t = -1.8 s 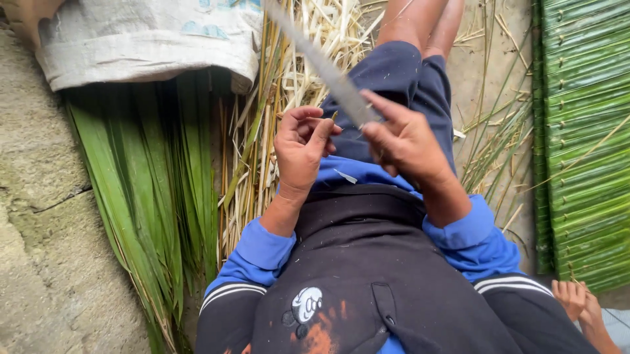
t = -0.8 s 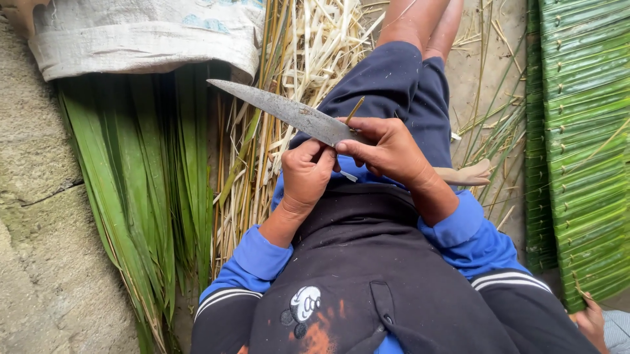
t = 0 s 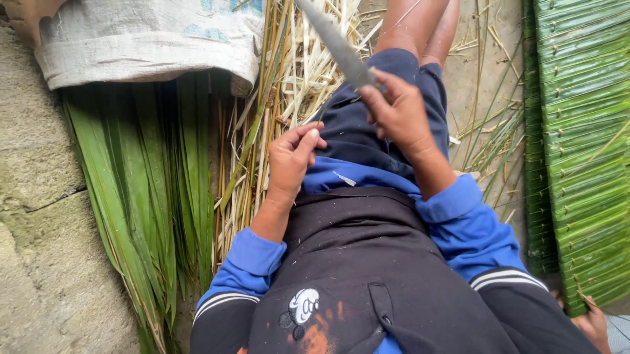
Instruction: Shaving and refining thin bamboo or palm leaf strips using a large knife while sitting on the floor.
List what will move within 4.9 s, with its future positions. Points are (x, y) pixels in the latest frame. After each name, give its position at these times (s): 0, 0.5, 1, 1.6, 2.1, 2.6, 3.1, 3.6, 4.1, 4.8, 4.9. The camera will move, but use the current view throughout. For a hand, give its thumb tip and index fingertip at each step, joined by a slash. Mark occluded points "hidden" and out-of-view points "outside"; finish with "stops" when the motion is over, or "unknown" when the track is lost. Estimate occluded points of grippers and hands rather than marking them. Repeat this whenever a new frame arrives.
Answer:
large knife with wooden handle: (354, 69) (341, 120) (344, 115) (357, 105) (410, 44) (358, 78) (348, 81) (339, 90) (341, 90) (336, 100) (337, 99)
thin green bamboo strip: (319, 122) (295, 102) (289, 102) (279, 112) (298, 107) (348, 109) (358, 106) (359, 114) (358, 114) stops
left hand: (313, 133)/(319, 122) (307, 102)/(304, 107) (304, 103)/(301, 115) (278, 111)/(274, 107) (295, 125)/(298, 107) (342, 125)/(349, 104) (349, 129)/(351, 107) (350, 134)/(353, 113) (347, 137)/(350, 113) (345, 139)/(348, 118) (348, 140)/(351, 120)
right hand: (365, 88)/(367, 71) (349, 110)/(344, 96) (375, 102)/(379, 95) (371, 119)/(374, 111) (421, 74)/(430, 59) (362, 116)/(378, 102) (344, 120)/(361, 99) (347, 128)/(363, 108) (349, 127)/(371, 106) (348, 129)/(373, 107) (347, 133)/(374, 110)

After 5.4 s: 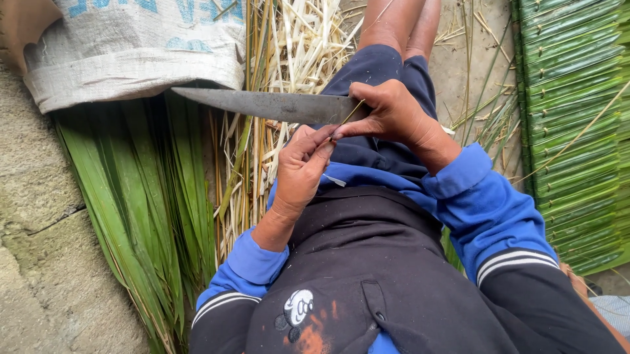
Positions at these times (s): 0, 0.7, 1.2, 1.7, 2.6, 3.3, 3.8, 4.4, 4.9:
large knife with wooden handle: (321, 109) (324, 109) (327, 108) (334, 100) (363, 98) (358, 92) (360, 95) (338, 90) (338, 90)
thin green bamboo strip: (342, 123) (344, 122) (341, 122) (340, 126) (314, 117) (317, 117) (322, 118) (319, 118) (303, 127)
left hand: (334, 141)/(337, 125) (334, 141)/(337, 125) (332, 141)/(333, 123) (333, 136)/(337, 118) (314, 123)/(312, 100) (318, 119)/(317, 97) (322, 121)/(324, 96) (322, 121)/(324, 92) (314, 109)/(312, 77)
right hand: (334, 138)/(361, 108) (337, 131)/(362, 110) (336, 131)/(367, 109) (346, 119)/(364, 104) (379, 103)/(393, 97) (375, 103)/(386, 94) (391, 95)/(393, 95) (338, 87)/(335, 77) (345, 111)/(345, 100)

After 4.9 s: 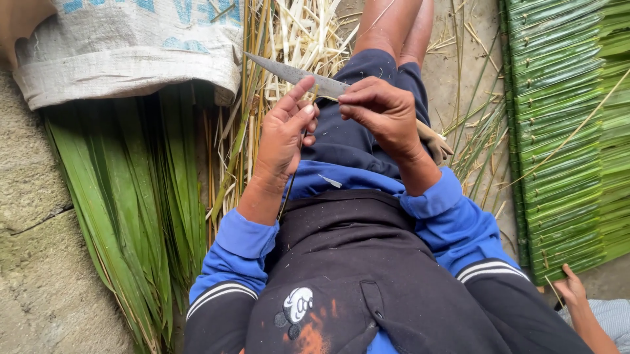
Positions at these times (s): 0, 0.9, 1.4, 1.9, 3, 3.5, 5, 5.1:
thin green bamboo strip: (302, 128) (315, 130) (323, 130) (324, 130) (332, 109) (322, 129) (325, 135) (324, 135)
left hand: (313, 110)/(311, 78) (323, 47)/(318, 87) (321, 51)/(322, 91) (315, 46)/(317, 85) (331, 36)/(332, 72) (311, 31)/(320, 62) (315, 32)/(324, 48) (311, 30)/(319, 52)
right hand: (344, 113)/(345, 102) (338, 111)/(344, 104) (334, 106)/(336, 99) (333, 125)/(333, 117) (338, 110)/(341, 99) (328, 138)/(330, 129) (333, 144)/(334, 137) (331, 145)/(332, 137)

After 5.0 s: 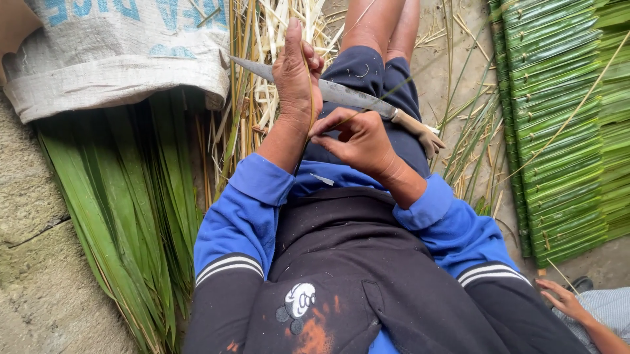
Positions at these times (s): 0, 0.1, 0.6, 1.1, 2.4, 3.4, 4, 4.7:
thin green bamboo strip: (309, 134) (308, 134) (323, 105) (316, 121) (335, 99) (341, 91) (334, 101) (341, 88)
left hand: (292, 29)/(303, 45) (287, 28)/(298, 50) (318, 29)/(327, 56) (294, 26)/(306, 54) (350, 34)/(348, 70) (352, 35)/(350, 69) (316, 24)/(328, 58) (352, 26)/(345, 66)
right hand: (318, 142)/(318, 135) (316, 144)/(316, 135) (329, 111)/(336, 95) (322, 127)/(326, 117) (343, 104)/(351, 89) (335, 107)/(341, 92) (340, 104)/(348, 88) (342, 102)/(349, 87)

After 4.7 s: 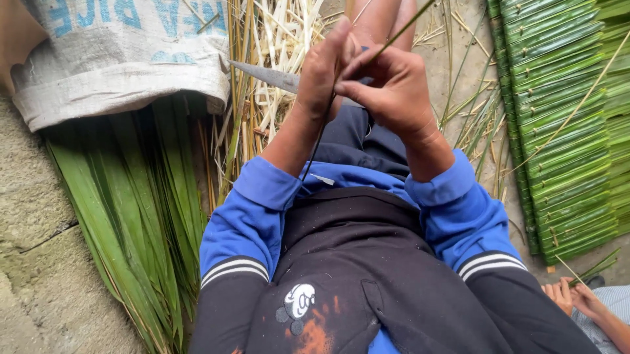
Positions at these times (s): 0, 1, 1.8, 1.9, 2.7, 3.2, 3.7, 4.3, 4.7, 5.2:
thin green bamboo strip: (335, 88) (338, 78) (321, 111) (333, 93) (321, 94) (333, 53) (325, 62) (322, 72) (327, 67) (317, 67)
left hand: (343, 27)/(338, 66) (324, 15)/(335, 48) (303, 10)/(320, 33) (333, 14)/(341, 53) (290, 6)/(304, 31) (330, 3)/(341, 33) (299, 3)/(315, 30) outside/(321, 22) outside/(310, 14) outside/(315, 3)
right hand: (336, 102)/(343, 87) (343, 81)/(353, 65) (328, 116)/(331, 100) (340, 94)/(347, 78) (325, 97)/(331, 81) (339, 54)/(348, 38) (327, 64)/(332, 39) (327, 75)/(331, 57) (327, 71)/(335, 48) (319, 71)/(322, 53)

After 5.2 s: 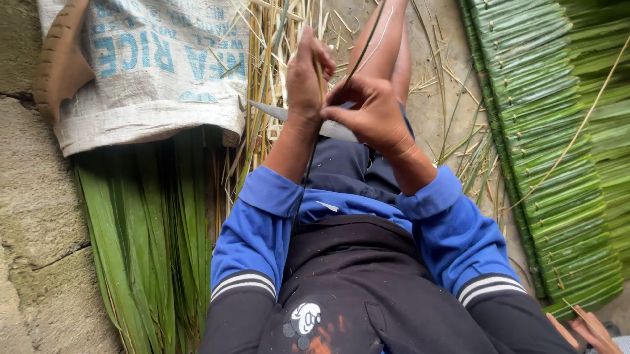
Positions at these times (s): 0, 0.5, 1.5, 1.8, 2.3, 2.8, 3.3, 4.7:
thin green bamboo strip: (322, 112) (332, 107) (340, 112) (337, 121) (337, 134) (339, 135) (344, 143) (337, 174)
left hand: (305, 35)/(321, 64) (301, 48)/(315, 69) (331, 72)/(345, 93) (320, 83)/(336, 100) (313, 98)/(326, 111) (317, 106)/(327, 119) (312, 113)/(323, 120) (320, 154)/(321, 158)
right hand: (324, 115)/(327, 102) (334, 110)/(336, 93) (337, 115)/(345, 100) (335, 125)/(342, 106) (330, 134)/(340, 116) (333, 133)/(342, 116) (351, 126)/(355, 116) (340, 167)/(343, 163)

